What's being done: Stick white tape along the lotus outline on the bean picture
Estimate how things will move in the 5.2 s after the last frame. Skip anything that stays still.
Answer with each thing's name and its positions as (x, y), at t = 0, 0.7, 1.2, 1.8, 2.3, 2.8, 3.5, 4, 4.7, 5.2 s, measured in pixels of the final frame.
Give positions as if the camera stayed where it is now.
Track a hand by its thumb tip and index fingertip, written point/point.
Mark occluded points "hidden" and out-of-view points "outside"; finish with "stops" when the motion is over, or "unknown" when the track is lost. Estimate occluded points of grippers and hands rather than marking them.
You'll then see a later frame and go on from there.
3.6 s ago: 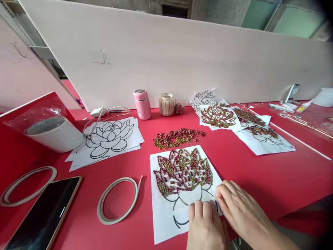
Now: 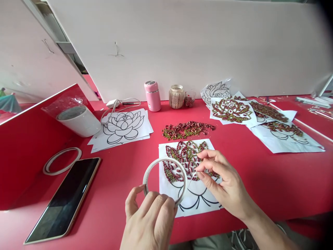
white tape roll: (165, 183) (170, 185) (158, 202) (150, 210) (147, 208) (146, 201) (147, 197) (148, 195) stops
left hand: (167, 207)/(174, 211) (173, 211)/(178, 214) (165, 222)/(174, 201) (163, 228)/(170, 206) (160, 226)/(170, 210) (158, 211)/(163, 217) (156, 208)/(162, 216) (157, 208)/(162, 216) (163, 204)/(164, 214) (161, 207)/(165, 215)
right hand: (201, 174)/(198, 173) (206, 176)/(203, 176) (211, 184)/(214, 191) (225, 202)/(227, 209) (233, 200)/(235, 208) (231, 193)/(234, 201) (231, 193)/(234, 201) stops

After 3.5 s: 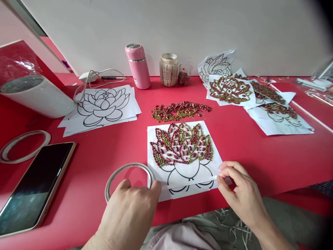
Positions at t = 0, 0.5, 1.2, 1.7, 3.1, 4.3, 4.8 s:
white tape roll: (130, 185) (131, 183) (133, 181) (134, 181) stops
left hand: (141, 195)/(148, 201) (142, 194)/(149, 201) (149, 190)/(151, 199) (147, 193)/(151, 200) (153, 187)/(153, 193) (153, 189)/(153, 193) (152, 194)/(155, 194)
right hand: (221, 176)/(223, 183) (221, 175)/(223, 182) (220, 175)/(222, 181) (219, 175)/(222, 181) (228, 176)/(227, 167) (194, 207)/(187, 183) (177, 203)/(168, 183)

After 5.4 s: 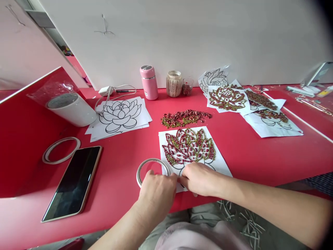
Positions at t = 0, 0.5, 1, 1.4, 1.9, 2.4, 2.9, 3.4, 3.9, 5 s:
white tape roll: (153, 175) (153, 175) (151, 176) (151, 179) (124, 175) (129, 161) (133, 156) stops
left hand: (169, 185)/(169, 187) (170, 184)/(170, 187) (167, 185)/(168, 188) (163, 187)/(167, 190) (151, 175)/(147, 179) (148, 162)/(144, 147) (168, 190)/(169, 178) (168, 190)/(170, 178) (171, 185)/(173, 173) (184, 190)/(184, 180)
right hand: (181, 178)/(190, 191) (184, 179)/(189, 193) (183, 181)/(188, 194) (180, 180)/(189, 194) (176, 182)/(188, 195) (179, 188)/(189, 192) (181, 190)/(189, 193) (218, 180)/(215, 183) (229, 171)/(224, 154) (208, 170)/(206, 152)

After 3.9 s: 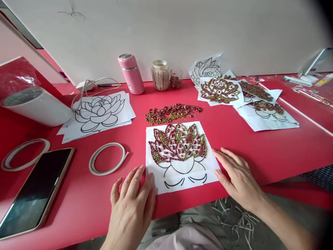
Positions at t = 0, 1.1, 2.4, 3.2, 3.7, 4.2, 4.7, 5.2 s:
white tape backing strip: (186, 178) (186, 178) (186, 178) (186, 178) (186, 178) (186, 178) (173, 177) (173, 178)
left hand: (150, 191)/(154, 176) (164, 197)/(166, 184) (208, 189)/(211, 177) (207, 186)/(209, 177) (206, 186)/(209, 175) (207, 188)/(208, 174) stops
right hand: (217, 171)/(212, 152) (194, 171)/(192, 151) (216, 169)/(215, 172) (211, 167)/(210, 170) (216, 168)/(213, 173) (216, 172)/(211, 174) stops

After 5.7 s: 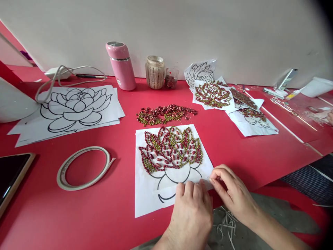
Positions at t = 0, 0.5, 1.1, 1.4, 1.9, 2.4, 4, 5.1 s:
white tape roll: (84, 168) (84, 168) (84, 168) (84, 168) (84, 168) (84, 168) (84, 168) (114, 183)
white tape backing strip: (170, 191) (170, 191) (170, 191) (182, 186) (183, 188) (188, 184) hidden hidden
left hand: (206, 196)/(205, 182) (205, 197)/(205, 182) (205, 197)/(205, 184) (203, 215)/(203, 202) (197, 218)/(193, 197) (205, 216)/(198, 191) (124, 216)/(128, 206) (123, 207)/(127, 205)
right hand: (212, 180)/(213, 185) (210, 176)/(212, 183) (211, 180)/(212, 183) (209, 180)/(213, 187) (203, 174)/(210, 183) (195, 169)/(204, 177) (226, 182)/(220, 173) (198, 183)/(194, 172)

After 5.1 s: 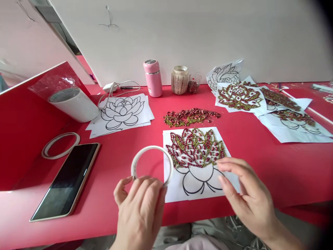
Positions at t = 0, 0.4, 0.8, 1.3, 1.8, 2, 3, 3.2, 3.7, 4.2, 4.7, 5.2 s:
white tape roll: (152, 168) (170, 177) (164, 180) (150, 201) (149, 197) (149, 196) (148, 189) stops
left hand: (160, 187)/(163, 186) (179, 201)/(183, 199) (177, 202)/(180, 197) (161, 224)/(171, 203) unknown
right hand: (224, 180)/(220, 168) (207, 181)/(200, 175) (207, 185)/(203, 186) (218, 203)/(217, 209) (238, 205)/(239, 210) (242, 197)/(240, 202) (242, 188)/(244, 191) (240, 185)/(242, 188) (239, 185)/(240, 190) (239, 186)/(242, 192) (239, 186)/(242, 192) (239, 182)/(240, 187)

